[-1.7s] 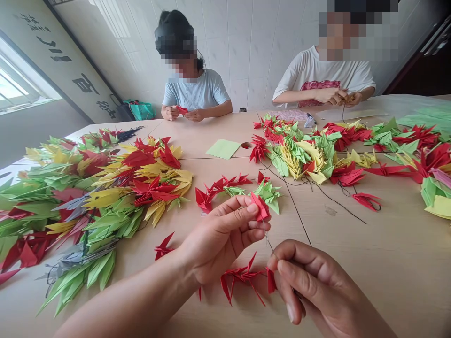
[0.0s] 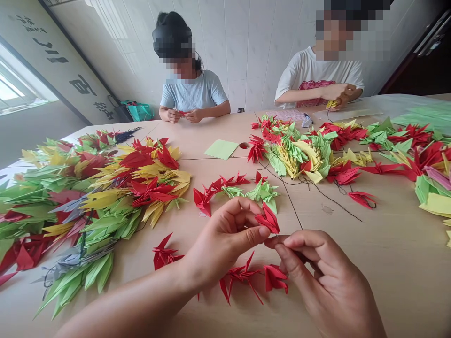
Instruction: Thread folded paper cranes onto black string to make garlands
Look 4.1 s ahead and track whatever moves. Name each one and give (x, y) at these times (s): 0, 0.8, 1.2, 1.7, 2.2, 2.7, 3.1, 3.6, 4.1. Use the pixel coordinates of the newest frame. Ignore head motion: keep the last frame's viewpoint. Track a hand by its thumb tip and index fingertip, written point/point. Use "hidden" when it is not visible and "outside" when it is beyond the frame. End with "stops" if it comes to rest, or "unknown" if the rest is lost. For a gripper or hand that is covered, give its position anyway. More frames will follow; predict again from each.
red paper crane: (268, 219) (273, 225) (272, 226) (275, 232) (279, 243) (274, 248) (277, 244) (274, 244) (269, 246)
long thin metal needle: (272, 236) (267, 235) hidden hidden hidden hidden (294, 229) (302, 229) (337, 225)
left hand: (270, 228)/(262, 217) (276, 237)/(265, 225) (276, 236)/(265, 226) (279, 242)/(271, 235) (287, 250)/(278, 246) (293, 271)/(274, 246) (282, 255)/(287, 246) (280, 254)/(279, 233) (268, 249)/(281, 249)
right hand: (281, 246)/(285, 249) (283, 240)/(286, 247) (282, 242)/(283, 247) (278, 243)/(291, 242) (293, 234)/(286, 237) (284, 238)/(283, 247) (287, 232)/(284, 239) (323, 214)/(317, 221) (346, 200)/(346, 204)

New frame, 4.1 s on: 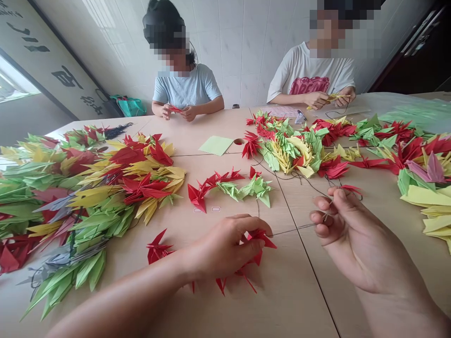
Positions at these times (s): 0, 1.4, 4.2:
red paper crane: (262, 238) (260, 256) (281, 228)
red crane garland on black string: (236, 270) (224, 304) (223, 244)
left hand: (261, 241)/(273, 241) (269, 235)/(271, 233) (160, 244)/(162, 227)
right hand: (334, 192)/(335, 195) (269, 240)/(268, 239) (285, 226)/(286, 231)

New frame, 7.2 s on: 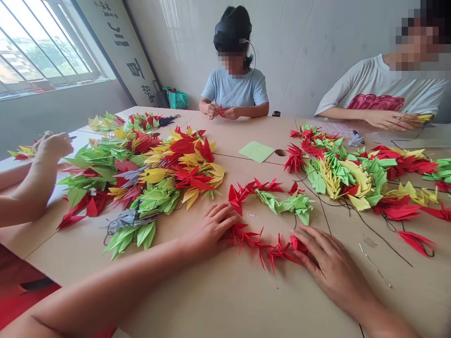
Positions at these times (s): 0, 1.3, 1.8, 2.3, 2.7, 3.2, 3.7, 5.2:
red paper crane: (299, 246) (306, 241) (292, 291) (294, 298) hidden hidden hidden hidden
red crane garland on black string: (261, 246) (268, 215) (271, 237) (261, 244) (261, 238) (259, 235) stops
left hand: (236, 241)/(244, 219) (228, 202)/(238, 194) (241, 200)/(256, 191) (245, 201)/(253, 189) (256, 197)/(256, 193) (258, 206)/(254, 207) (262, 206)/(254, 208) (256, 190)/(252, 200)
right hand: (296, 251)/(291, 232) (298, 239)/(295, 221) (288, 224)/(285, 222) (267, 208)/(265, 205) (264, 196)/(259, 201) (262, 203)/(261, 209) (261, 203)/(262, 210) (268, 195)/(270, 205)

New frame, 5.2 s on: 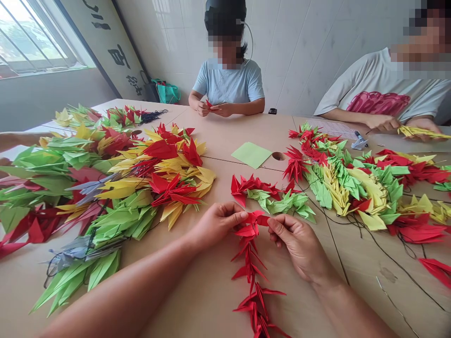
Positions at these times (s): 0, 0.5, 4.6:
red crane garland on black string: (252, 277) (253, 276) (257, 291)
left hand: (251, 212)/(246, 223) (250, 212)/(245, 213) (257, 227)/(256, 210)

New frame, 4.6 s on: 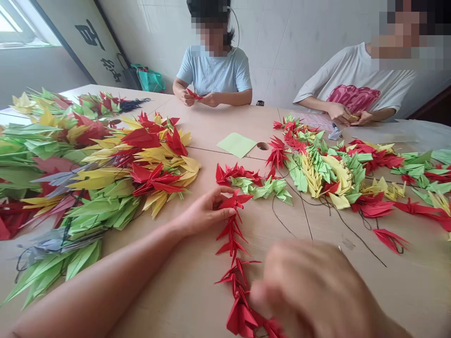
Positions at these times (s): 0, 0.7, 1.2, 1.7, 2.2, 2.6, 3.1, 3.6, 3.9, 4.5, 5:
red crane garland on black string: (236, 267) (238, 265) (239, 266) (243, 268) (244, 269) (245, 270) (244, 266) stops
left hand: (237, 210)/(238, 196) (244, 218)/(244, 208) (244, 219)/(245, 218) (245, 225)/(239, 227) (245, 227)/(242, 226) (244, 223)/(241, 227) (237, 210)/(237, 213) (237, 210)/(236, 212) (234, 222)/(235, 223) (236, 226)/(234, 223) (242, 226)/(239, 222)

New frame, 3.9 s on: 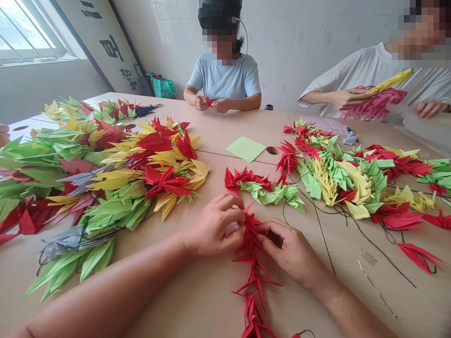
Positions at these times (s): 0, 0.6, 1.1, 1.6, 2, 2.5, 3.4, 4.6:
left hand: (244, 227)/(244, 228) (245, 231)/(243, 228) (251, 231)/(248, 227) (243, 222)/(255, 222) (247, 228)/(251, 225) (249, 230)/(249, 232) (234, 221)/(244, 219) (250, 235)/(248, 233)
right hand: (260, 235)/(254, 234) (261, 229)/(261, 234) (261, 230)/(256, 233) (266, 226)/(256, 221) (261, 229)/(254, 224) (259, 231)/(257, 235) (267, 223)/(261, 224) (268, 223)/(261, 222)

